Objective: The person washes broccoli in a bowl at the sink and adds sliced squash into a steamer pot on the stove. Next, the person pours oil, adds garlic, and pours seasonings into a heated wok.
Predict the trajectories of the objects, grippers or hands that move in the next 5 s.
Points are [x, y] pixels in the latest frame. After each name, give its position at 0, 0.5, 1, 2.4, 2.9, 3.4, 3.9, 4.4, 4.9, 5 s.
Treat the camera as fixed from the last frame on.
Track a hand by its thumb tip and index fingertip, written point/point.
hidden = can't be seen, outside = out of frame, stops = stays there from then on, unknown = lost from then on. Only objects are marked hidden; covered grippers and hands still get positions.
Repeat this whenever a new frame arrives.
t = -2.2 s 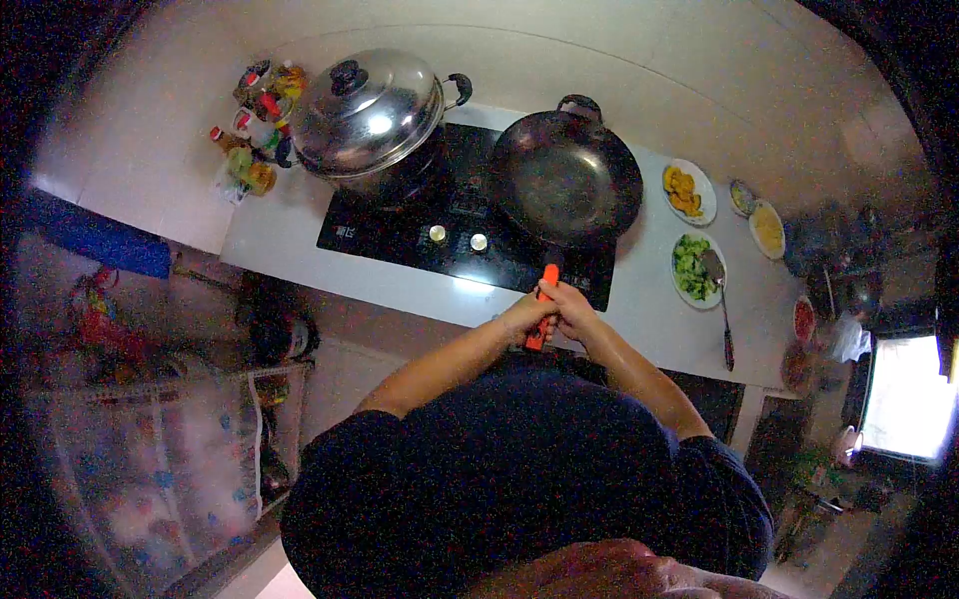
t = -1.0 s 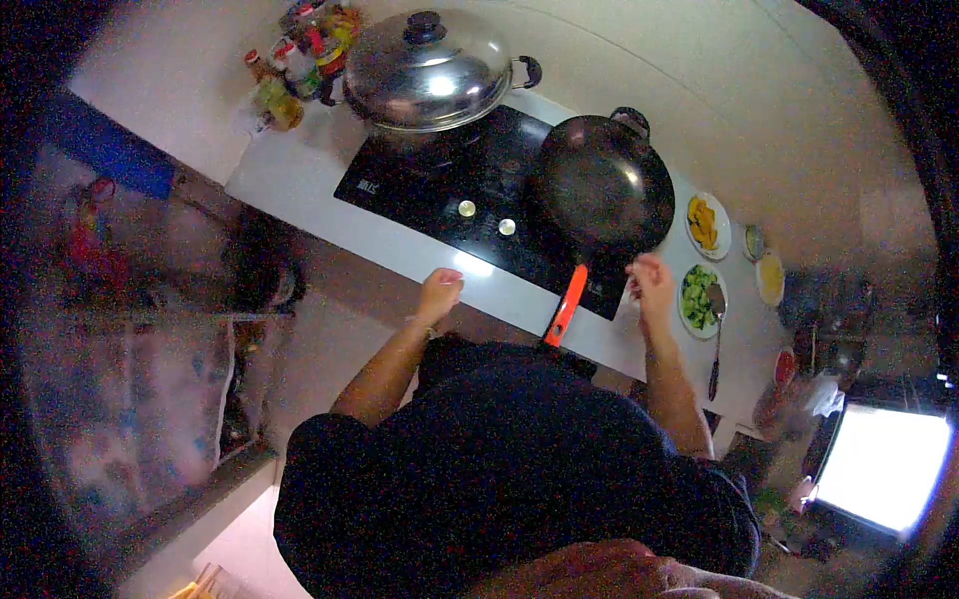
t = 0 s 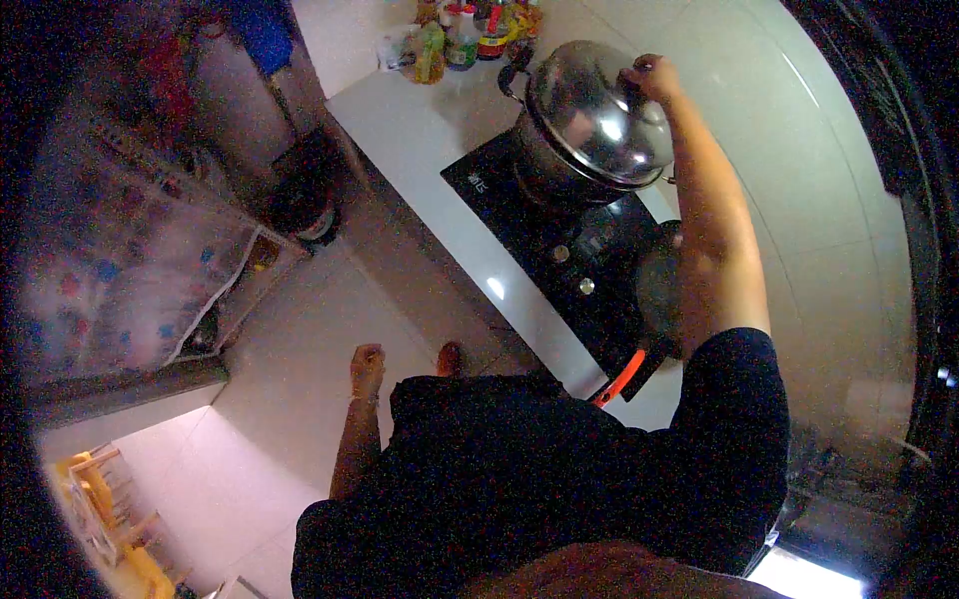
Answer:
domed steel pot lid with black knob: [602, 111] [670, 98] [609, 115] [628, 126] [585, 112] [669, 125] [672, 255] stops
white plate: [749, 365] [749, 365] [749, 365] [749, 365] [749, 365] [749, 365] [749, 365] [749, 365] [735, 331] [736, 329]
yellow squash slices: [743, 360] [743, 360] [743, 360] [743, 360] [743, 360] [743, 360] [743, 360] [743, 360] [730, 326] [730, 325]
left hand: [380, 348]/[377, 346] [415, 321]/[412, 318] [402, 330]/[399, 329] [474, 312]/[469, 308] [395, 386]/[392, 386] [413, 320]/[407, 316] [474, 321]/[466, 320] [500, 339]/[491, 335] [483, 384]/[473, 383] [486, 387]/[475, 385]
right hand: [623, 72]/[637, 67] [715, 73]/[724, 75] [636, 86]/[650, 74] [716, 185]/[726, 171] [593, 77]/[602, 61] [722, 115]/[731, 105] [704, 249]/[712, 238] [760, 306]/[764, 303] [733, 351]/[732, 348] [732, 350]/[730, 346]

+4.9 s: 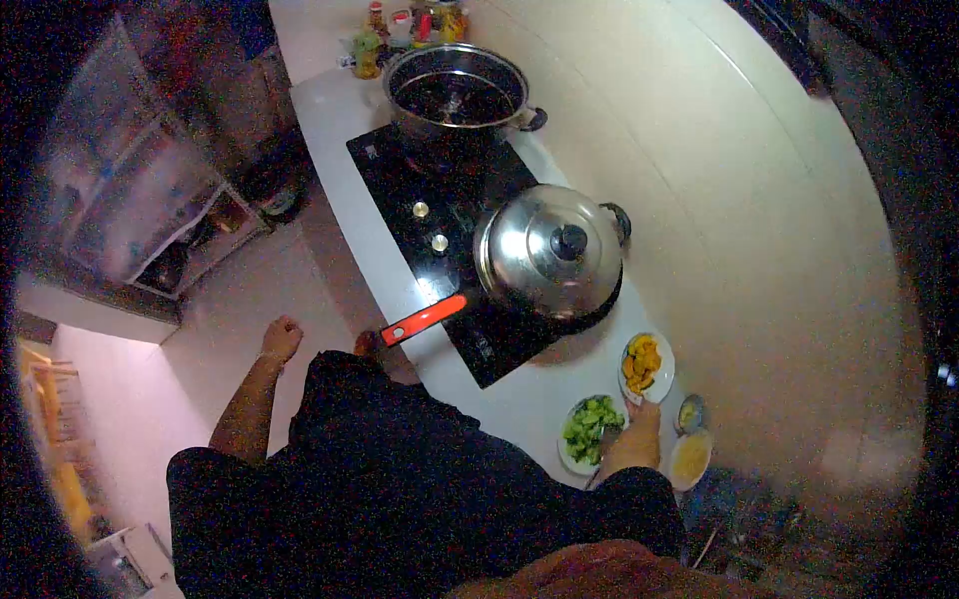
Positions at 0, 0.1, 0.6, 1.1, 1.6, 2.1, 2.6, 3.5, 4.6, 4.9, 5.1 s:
domed steel pot lid with black knob: [551, 252] [551, 252] [551, 252] [551, 252] [551, 252] [551, 252] [551, 252] [576, 246] [466, 94] stops
white plate: [647, 368] [648, 367] [685, 333] [497, 82] [489, 93] [474, 95] [656, 297] [666, 364] [638, 345] [631, 345] [630, 350]
yellow squash slices: [641, 362] [642, 361] [676, 328] [491, 91] [484, 86] [404, 94] hidden hidden hidden hidden hidden
left hand: [300, 331]/[294, 330] [298, 333]/[292, 330] [302, 299]/[297, 295] [477, 88]/[496, 68] [472, 105]/[482, 106] [471, 105]/[478, 103] [465, 169]/[469, 162] [597, 220]/[608, 200] [476, 51]/[484, 40] stops
right hand: [645, 396]/[645, 392] [644, 393]/[644, 390] [685, 373]/[687, 373] [531, 120]/[535, 124] [526, 115]/[530, 124] [518, 115]/[528, 127] [651, 343]/[655, 338] [665, 398]/[667, 389] [632, 393]/[631, 389] [627, 393]/[625, 391] [622, 397]/[619, 395]

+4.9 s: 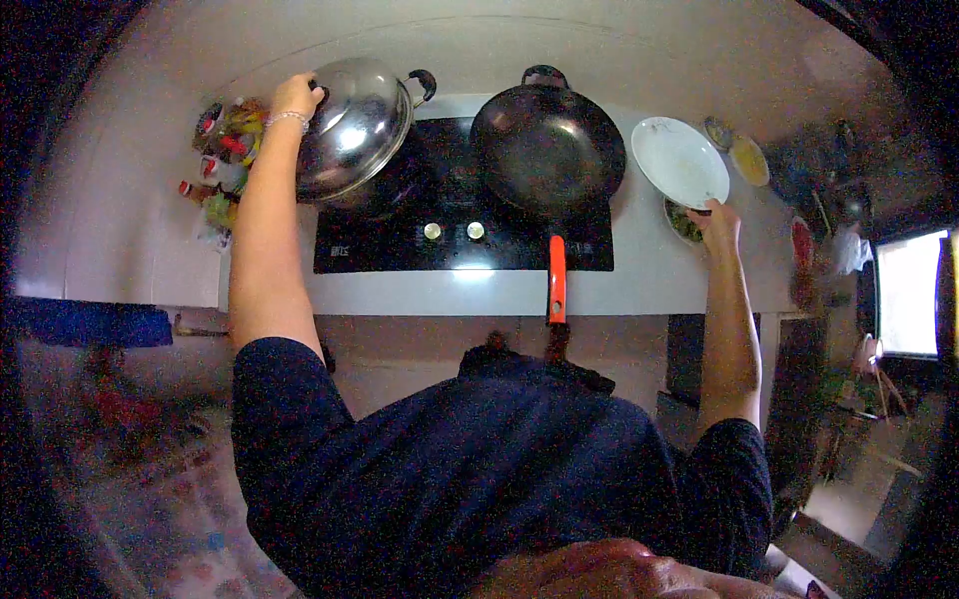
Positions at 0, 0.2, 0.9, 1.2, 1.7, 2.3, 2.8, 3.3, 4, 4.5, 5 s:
domed steel pot lid with black knob: [348, 129] [350, 132] [298, 130] stops
white plate: [679, 163] [681, 168] [781, 370] [798, 401] [825, 402] [829, 397] [827, 391] [821, 387] [812, 394] [812, 381] [813, 395]
left hand: [320, 90]/[312, 75] [325, 92]/[312, 77] [770, 360]/[766, 348] [792, 386]/[781, 381] [819, 385]/[814, 383] [823, 384]/[814, 381] [820, 372]/[813, 372] [825, 369]/[815, 370] [804, 373]/[797, 372] [810, 365]/[811, 358] [804, 383]/[799, 382]
right hand: [709, 198]/[704, 196] [709, 204]/[703, 202] [773, 393]/[768, 386] [783, 423]/[780, 420] [826, 420]/[825, 421] [822, 405]/[824, 402] [807, 382]/[820, 376] [797, 387]/[805, 382] [807, 415]/[813, 417] [798, 407]/[798, 403] [830, 406]/[827, 408]

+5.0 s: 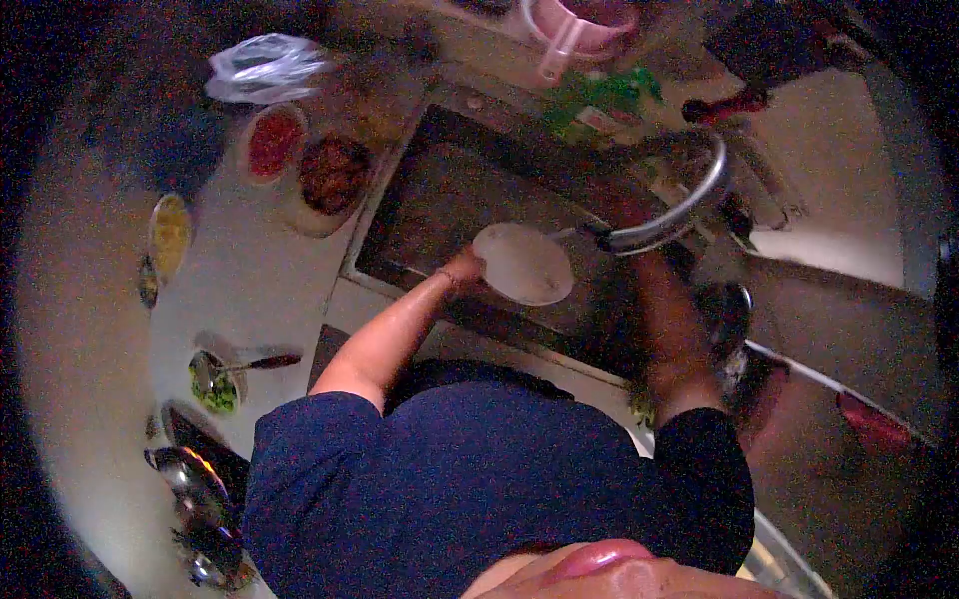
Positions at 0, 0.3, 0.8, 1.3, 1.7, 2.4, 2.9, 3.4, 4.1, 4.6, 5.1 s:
white plate: [523, 264] [530, 303] [511, 369] [261, 338] [170, 340] [168, 337] [141, 332] stops
oil dispenser with green lid: hidden hidden hidden [239, 589] [239, 589] [239, 589] [239, 589] [239, 589] [239, 589] [239, 589] [257, 581]
left hand: [495, 266]/[497, 257] [482, 312]/[490, 312] [449, 365]/[462, 363] [305, 482]/[307, 474] [300, 516]/[305, 510] [287, 526]/[289, 519] [298, 577]/[297, 570] [339, 596]/[339, 591] outside outside outside
right hand: [602, 193]/[609, 186] [595, 230]/[600, 226] [554, 362]/[552, 345] [303, 335]/[302, 324] [183, 332]/[182, 321] [179, 326]/[180, 320] [170, 522]/[175, 516] [298, 502]/[293, 486] [288, 554]/[287, 546] outside/[248, 595] [253, 589]/[257, 587]

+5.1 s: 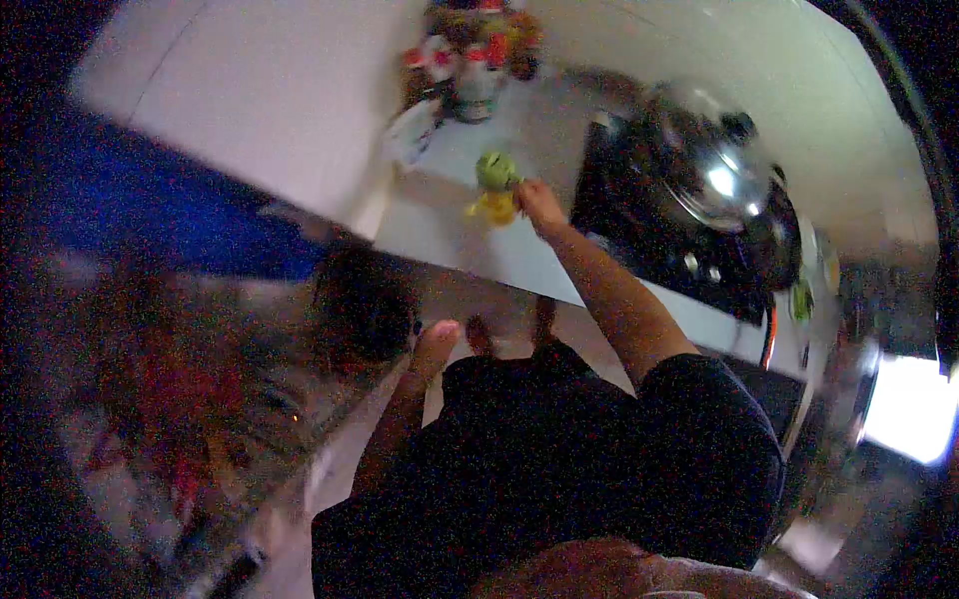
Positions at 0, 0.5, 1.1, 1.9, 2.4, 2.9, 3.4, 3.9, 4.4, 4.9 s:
oil dispenser with green lid: [498, 187] [785, 306] [800, 239] [811, 250] [818, 235] [735, 261] [482, 205] [447, 212] stops
translucent bottle with red cap and green label: [475, 85] [475, 85] [475, 85] [475, 85] [475, 85] [475, 85] [475, 85] [475, 85] [554, 171] [625, 262]
large soy sauce bottle with red cap and handle: [493, 46] [493, 46] [493, 46] [493, 46] [493, 46] [493, 46] [493, 46] [493, 46] [493, 46] [527, 60]
left hand: [448, 334]/[447, 328] [661, 305]/[658, 298] [706, 299]/[702, 291] [716, 292]/[711, 285] [708, 298]/[702, 291] [622, 282]/[615, 277] [503, 310]/[498, 310] [509, 313]/[505, 311] [537, 258]/[531, 253] [549, 67]/[532, 62]
right hand: [513, 183]/[511, 193] [806, 293]/[795, 307] [801, 218]/[805, 224] [806, 227]/[814, 233] [839, 229]/[833, 237] [753, 248]/[750, 251] [509, 216]/[504, 219] [516, 143]/[530, 130] [557, 165]/[565, 170] [630, 282]/[635, 279]

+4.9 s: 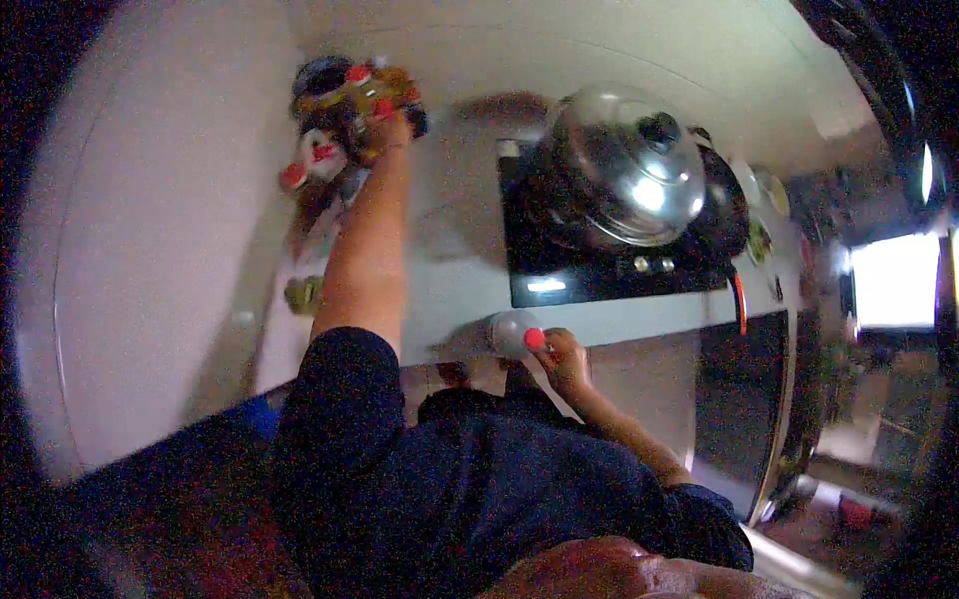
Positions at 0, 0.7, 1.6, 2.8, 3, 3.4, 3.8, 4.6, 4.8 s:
translucent bottle with red cap and green label: [515, 335] [598, 358] [760, 388] [802, 276] stops
large soy sauce bottle with red cap and handle: [373, 105] [418, 172] [762, 356] [787, 254] stops
metal spatula with dark handle: [774, 265] [774, 265] [774, 265] [774, 265] [774, 265] [764, 256] [756, 251] [753, 239] [753, 239]
left hand: [406, 104]/[388, 102] [432, 174]/[424, 175] [778, 369]/[777, 366] [797, 267]/[796, 254] [775, 284]/[773, 280] [759, 296]/[755, 294] [752, 304]/[747, 303] [761, 315]/[758, 314] [759, 316]/[754, 315]
right hand: [535, 347]/[543, 340] [618, 374]/[624, 367] [769, 395]/[767, 398] [801, 291]/[801, 290] [783, 291]/[788, 283] [770, 287]/[772, 280] [772, 284]/[773, 278] [755, 188]/[758, 185] [759, 180]/[761, 179]

